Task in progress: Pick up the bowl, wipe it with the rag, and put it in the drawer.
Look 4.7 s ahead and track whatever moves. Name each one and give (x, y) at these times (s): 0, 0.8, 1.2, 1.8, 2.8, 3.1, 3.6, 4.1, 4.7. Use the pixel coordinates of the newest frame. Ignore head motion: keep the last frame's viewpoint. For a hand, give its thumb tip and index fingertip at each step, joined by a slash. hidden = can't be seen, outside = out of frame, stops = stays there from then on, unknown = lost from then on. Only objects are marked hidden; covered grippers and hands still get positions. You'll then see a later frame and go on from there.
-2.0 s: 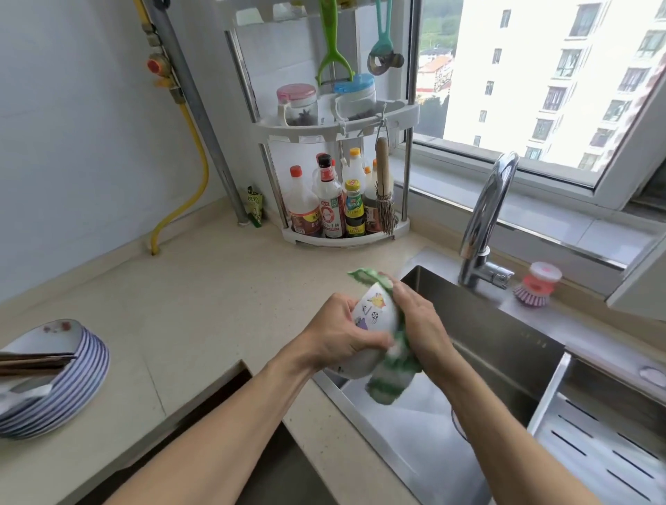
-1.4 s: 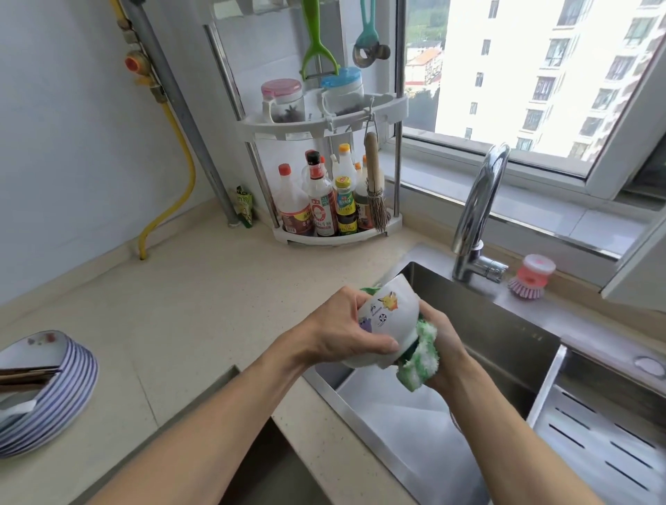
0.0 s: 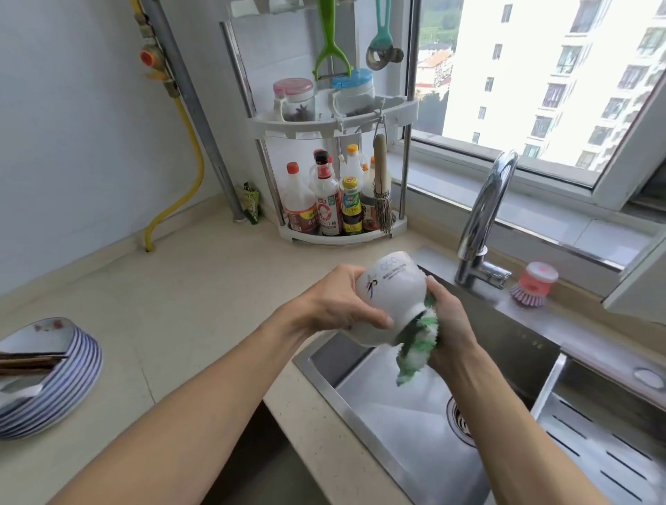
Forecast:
white bowl with cartoon print: (387, 298) (373, 309) (402, 300) (377, 308) (340, 294) (348, 309) (265, 311) (20, 474) outside
green and white rag: (418, 342) (398, 345) (423, 362) (404, 349) (366, 303) (391, 326) (273, 386) (168, 454) outside
left hand: (396, 328)/(391, 301) (391, 328)/(382, 310) (405, 336)/(400, 314) (392, 327)/(386, 310) (370, 279)/(356, 278) (371, 309)/(362, 293) (281, 306)/(272, 288) (105, 487)/(95, 466) outside
right hand: (421, 272)/(388, 278) (400, 266)/(380, 257) (410, 274)/(373, 284) (403, 262)/(381, 255) (368, 284)/(366, 253) (388, 255)/(362, 256) (314, 311)/(303, 312) (101, 346)/(112, 380) outside

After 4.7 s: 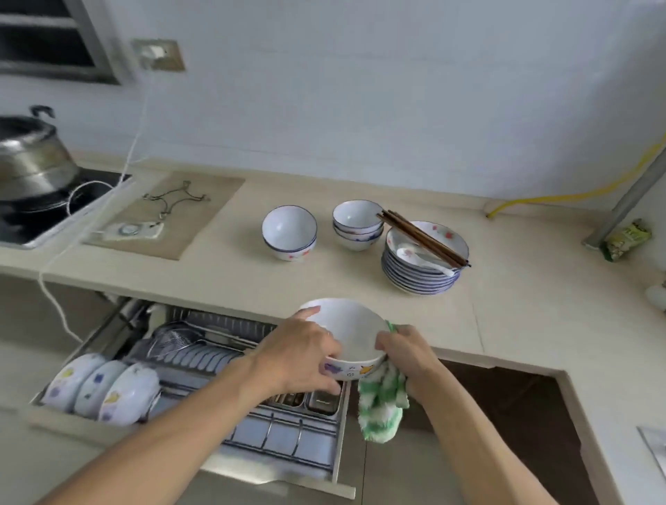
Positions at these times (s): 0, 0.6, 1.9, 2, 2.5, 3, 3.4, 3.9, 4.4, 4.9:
white bowl with cartoon print: (344, 336) (168, 363) (145, 391) (147, 392) (131, 386) hidden hidden hidden hidden hidden
green and white rag: (382, 398) (236, 376) (189, 397) (191, 397) (204, 357) (298, 281) (322, 255) (322, 251) (331, 252) (383, 288)
blue-rimmed white bowl with blue flower: (289, 228) (289, 228) (289, 228) (289, 228) (289, 228) (289, 228) (292, 233) (292, 234) (295, 222) (348, 232)
left hand: (343, 382)/(326, 360) (192, 381)/(169, 383) (170, 387)/(162, 392) (172, 387)/(162, 393) (169, 339)/(164, 333) (255, 250)/(247, 224) (281, 255)/(264, 214) (281, 250)/(269, 212) (283, 235)/(271, 199) (335, 215)/(331, 220)
right hand: (378, 349)/(373, 348) (209, 348)/(224, 361) (177, 374)/(174, 382) (180, 375)/(176, 382) (192, 329)/(197, 342) (293, 244)/(297, 261) (310, 229)/(318, 238) (316, 232)/(323, 235) (320, 229)/(330, 226) (368, 244)/(376, 255)

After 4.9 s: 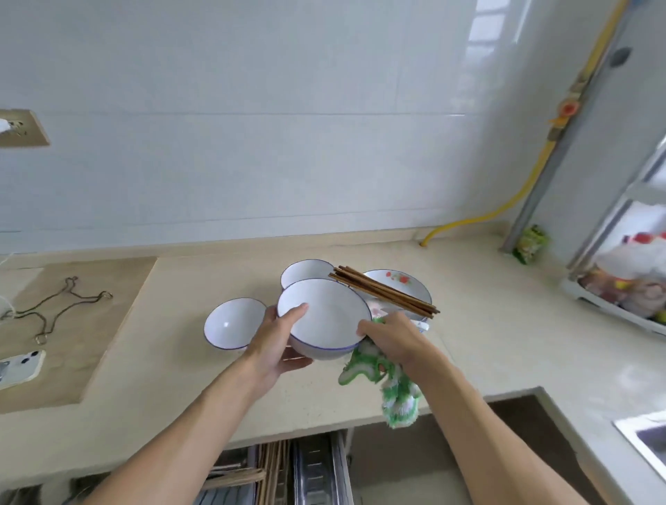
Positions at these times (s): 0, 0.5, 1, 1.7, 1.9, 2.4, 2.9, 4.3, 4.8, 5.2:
green and white rag: (387, 380) outside outside outside outside outside outside outside outside outside
blue-rimmed white bowl with blue flower: (324, 317) (555, 360) outside outside outside outside outside outside outside outside
left hand: (309, 306)/(302, 308) (540, 335)/(530, 342) outside outside outside outside outside outside outside outside
right hand: (355, 330)/(366, 340) (632, 402)/(643, 419) outside outside outside outside outside outside outside outside

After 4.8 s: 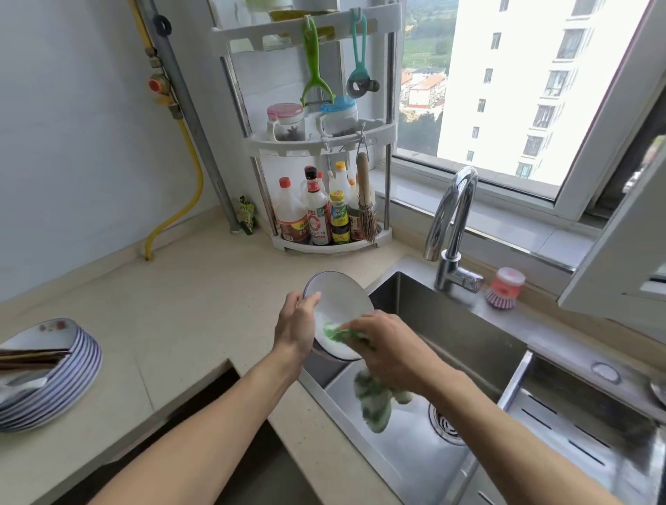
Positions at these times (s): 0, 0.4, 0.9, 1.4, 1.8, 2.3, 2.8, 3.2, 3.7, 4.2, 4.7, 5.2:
green and white rag: (369, 380) (347, 332) (332, 357) (342, 327) (343, 334) (346, 313) (330, 323) (346, 314) (338, 327) (367, 336) (409, 300) (355, 296)
blue-rimmed white bowl with blue flower: (338, 314) (337, 328) (339, 342) (353, 322) (346, 324) (349, 304) (348, 315) (351, 295) (356, 311) (362, 321) (366, 339) (354, 350)
left hand: (317, 291)/(319, 303) (317, 295)/(322, 312) (327, 299)/(329, 317) (334, 294)/(336, 298) (332, 303)/(337, 307) (332, 283)/(337, 279) (328, 290)/(329, 298) (339, 299)/(335, 290) (338, 296)/(339, 298) (366, 319)/(350, 283) (371, 368)/(360, 357) (379, 352)/(382, 338)
right hand: (338, 333)/(340, 332) (357, 327)/(350, 320) (368, 378)/(322, 358) (368, 370)/(333, 322) (371, 352)/(346, 341) (380, 339)/(345, 301) (354, 374)/(315, 329) (375, 346)/(352, 332) (368, 363)/(322, 333) (397, 354)/(387, 355) (408, 319)/(401, 283) (362, 316)/(352, 294)

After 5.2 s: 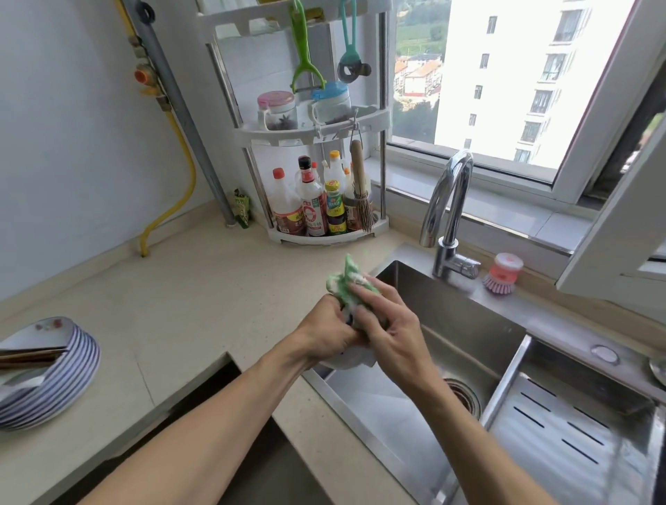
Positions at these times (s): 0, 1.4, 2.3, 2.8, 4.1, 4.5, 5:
green and white rag: (351, 284) (386, 265) (391, 262) (381, 273) (384, 258) (378, 272) (386, 278)
blue-rimmed white bowl with blue flower: (351, 338) (370, 322) (368, 314) (372, 320) (370, 315) (371, 319) (377, 317)
left hand: (376, 340)/(379, 326) (392, 336)/(386, 318) (388, 334)/(383, 306) (385, 342)/(383, 316) (390, 330)/(386, 311) (386, 336)/(381, 317) (383, 343)/(387, 320)
right hand: (358, 304)/(347, 283) (389, 279)/(371, 268) (390, 271)/(381, 261) (389, 272)/(370, 277) (387, 271)/(367, 263) (393, 272)/(371, 272) (394, 270)/(381, 290)

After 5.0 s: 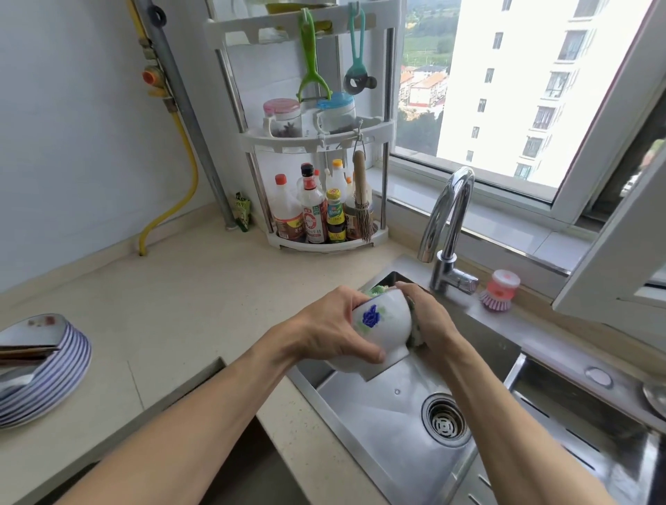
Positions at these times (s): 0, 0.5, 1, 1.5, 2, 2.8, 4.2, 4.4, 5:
green and white rag: (383, 292) (370, 283) (364, 291) (340, 288) (300, 288) outside outside outside outside
blue-rimmed white bowl with blue flower: (373, 331) (355, 333) (331, 324) (302, 312) (273, 333) outside outside outside outside
left hand: (377, 358)/(382, 335) (363, 358)/(365, 327) (345, 338)/(341, 311) (325, 298)/(302, 294) (292, 341)/(284, 321) outside outside outside outside
right hand: (392, 284)/(378, 303) (382, 277)/(374, 277) (370, 280)/(348, 287) (340, 280)/(344, 264) (309, 285)/(289, 282) outside outside outside outside

